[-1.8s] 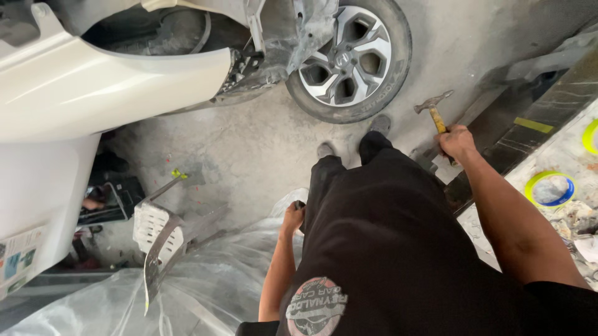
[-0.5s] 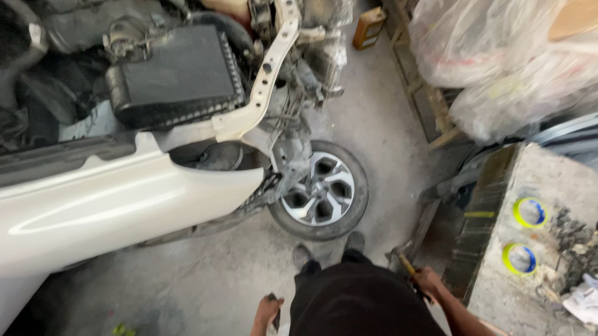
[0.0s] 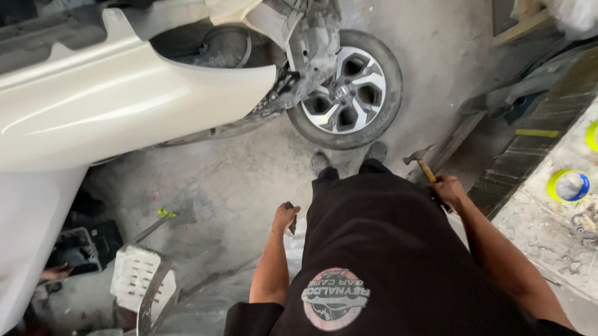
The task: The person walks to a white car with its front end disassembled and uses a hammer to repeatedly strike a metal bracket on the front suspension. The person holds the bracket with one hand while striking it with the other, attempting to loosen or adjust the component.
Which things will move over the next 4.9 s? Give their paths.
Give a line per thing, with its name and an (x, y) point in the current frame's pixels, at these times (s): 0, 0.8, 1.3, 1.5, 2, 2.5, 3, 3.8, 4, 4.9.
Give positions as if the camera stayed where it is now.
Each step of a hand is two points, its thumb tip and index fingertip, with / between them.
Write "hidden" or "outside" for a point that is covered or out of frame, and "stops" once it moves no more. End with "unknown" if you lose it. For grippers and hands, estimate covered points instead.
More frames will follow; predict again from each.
yellow-handled hammer: (428, 173) (431, 174) (434, 170) (435, 170) (437, 163) (436, 153) (455, 111) outside outside outside
dark metal dolly block: (292, 217) (303, 223) (305, 220) (305, 217) (305, 209) (299, 200) (306, 193) outside outside outside
left hand: (302, 203)/(294, 205) (313, 209)/(304, 211) (316, 206)/(308, 208) (315, 202)/(306, 202) (317, 198)/(304, 199) (311, 189)/(298, 190) (320, 181)/(306, 184) outside outside outside
right hand: (426, 182)/(429, 181) (428, 184)/(432, 180) (431, 179)/(434, 183) (430, 173)/(431, 177) (425, 163)/(428, 163) (426, 150)/(427, 154) (450, 115)/(452, 116) outside outside outside

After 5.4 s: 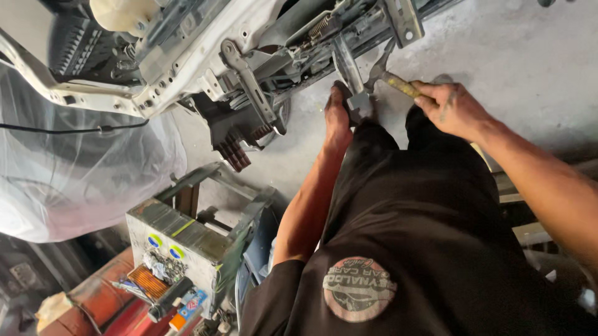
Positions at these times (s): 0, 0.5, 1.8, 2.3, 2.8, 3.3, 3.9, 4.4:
yellow-handled hammer: (404, 87) (442, 60) (410, 107) (421, 95) (431, 78) (434, 79) (425, 86) (442, 69)
left hand: (334, 86)/(347, 82) (342, 80)/(357, 75) (345, 84)/(359, 86) (347, 82)/(357, 78) stops
right hand: (424, 94)/(419, 78) (446, 78)/(436, 68) (420, 118)/(417, 97) (425, 110)/(423, 89) (435, 99)/(436, 75) (434, 96)/(437, 97) (431, 101)/(427, 83) (443, 91)/(443, 68)

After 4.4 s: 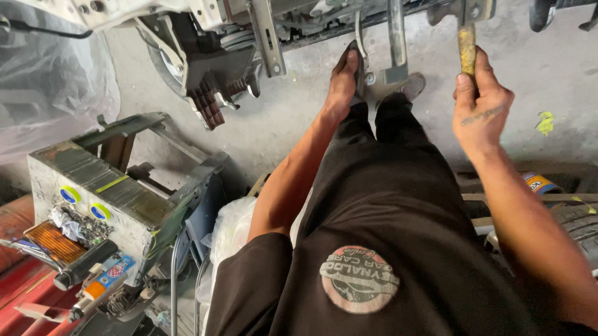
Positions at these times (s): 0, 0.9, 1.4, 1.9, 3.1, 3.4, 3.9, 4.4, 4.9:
yellow-handled hammer: (467, 54) (435, 98) (438, 102) (432, 97) (414, 102) (419, 95) (372, 101) (385, 87) (407, 79)
dark metal dolly block: (358, 68) (359, 77) (358, 74) (362, 74) (349, 78) (323, 74) (322, 84) (331, 79) (331, 75)
left hand: (354, 45)/(360, 40) (352, 51)/(372, 52) (350, 52)/(372, 57) (355, 55)/(372, 56) (348, 61)/(357, 55) (324, 66)/(335, 61) (313, 74)/(321, 66) (322, 59)/(330, 55) (313, 52)/(327, 51)
right hand: (460, 79)/(468, 53) (436, 120)/(442, 96) (434, 121)/(443, 97) (429, 117)/(431, 94) (413, 117)/(414, 96) (400, 112)/(416, 94) (370, 115)/(383, 94) (372, 111)/(386, 86) (386, 104)/(408, 79)

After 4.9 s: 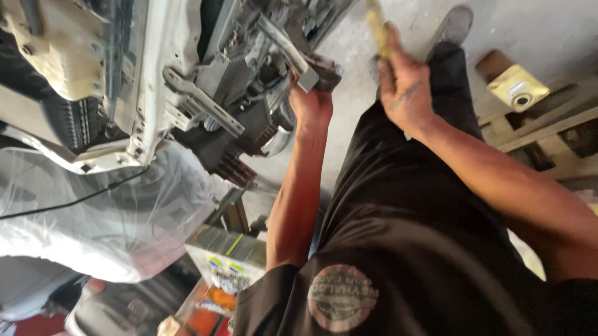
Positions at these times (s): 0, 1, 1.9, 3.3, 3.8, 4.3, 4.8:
yellow-handled hammer: (379, 33) (371, 71) (369, 64) (363, 70) (388, 51) (385, 69) (388, 83)
dark metal dolly block: (321, 75) (320, 92) (321, 102) (317, 102) (321, 95) (337, 96) (321, 102)
left hand: (293, 68)/(304, 59) (293, 85)/(305, 70) (294, 94)/(307, 78) (289, 95)/(300, 85) (293, 90)/(304, 78) (317, 91)/(323, 78) (295, 96)/(312, 81)
right hand: (375, 70)/(379, 33) (381, 87)/(379, 65) (380, 85)/(379, 58) (377, 85)/(364, 62) (397, 85)/(386, 77) (412, 76)/(403, 58) (401, 97)/(394, 77)

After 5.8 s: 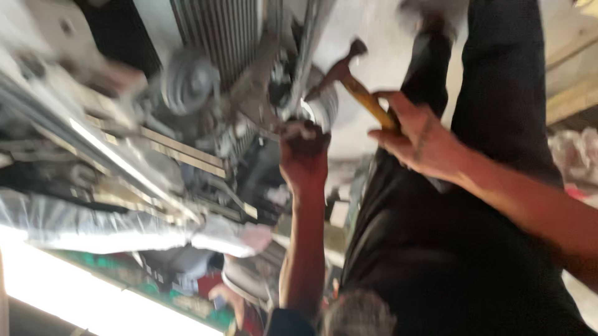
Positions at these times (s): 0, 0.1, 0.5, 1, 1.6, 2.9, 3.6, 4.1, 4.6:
yellow-handled hammer: (372, 105) (374, 113) (356, 116) (368, 74) (377, 70) (473, 126) (438, 93) (534, 51) (568, 46)
dark metal dolly block: (305, 138) (305, 142) (302, 148) (301, 150) (305, 148) (347, 50) (367, 14) outside outside
left hand: (281, 137)/(294, 123) (276, 140)/(291, 125) (270, 141)/(284, 128) (269, 146)/(283, 131) (271, 145)/(287, 131) (314, 43)/(333, 15) (323, 22)/outside (322, 8)/outside outside
right hand: (376, 132)/(373, 103) (378, 138)/(369, 117) (375, 138)/(353, 105) (379, 126)/(364, 107) (393, 115)/(377, 68) (482, 154)/(477, 114) (458, 127)/(460, 97) (564, 84)/(532, 33) outside/(572, 29)

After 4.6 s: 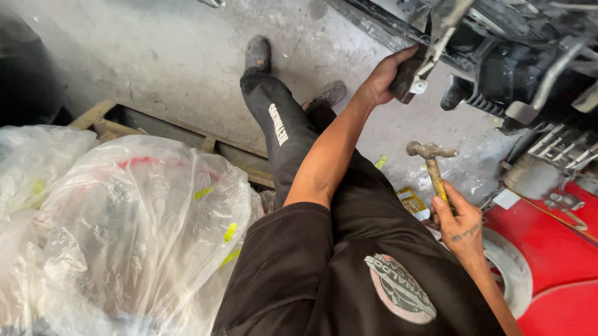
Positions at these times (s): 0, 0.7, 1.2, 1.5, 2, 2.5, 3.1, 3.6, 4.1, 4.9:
yellow-handled hammer: (438, 184) (429, 192) (435, 185) (433, 185) (437, 179) (433, 165) (389, 145) (397, 147) (391, 154) (412, 144)
dark metal dolly block: (409, 74) (431, 77) (449, 79) (450, 79) (447, 79) (450, 79) (447, 83) (440, 85) (443, 81) (445, 75)
left hand: (417, 43)/(431, 52) (433, 44)/(452, 54) (461, 48)/(478, 52) (460, 46)/(479, 53) (462, 48)/(477, 54) (456, 46)/(472, 56) (450, 50)/(466, 65) (451, 54)/(456, 76) (452, 43)/(470, 54) (451, 45)/(470, 51)
right hand: (435, 199)/(438, 181) (426, 207)/(427, 191) (433, 200)/(436, 182) (433, 201)/(435, 182) (436, 196)/(440, 174) (436, 183)/(441, 160) (394, 173)/(398, 142) (398, 166)/(402, 144) (393, 175)/(396, 153) (403, 156)/(408, 137)

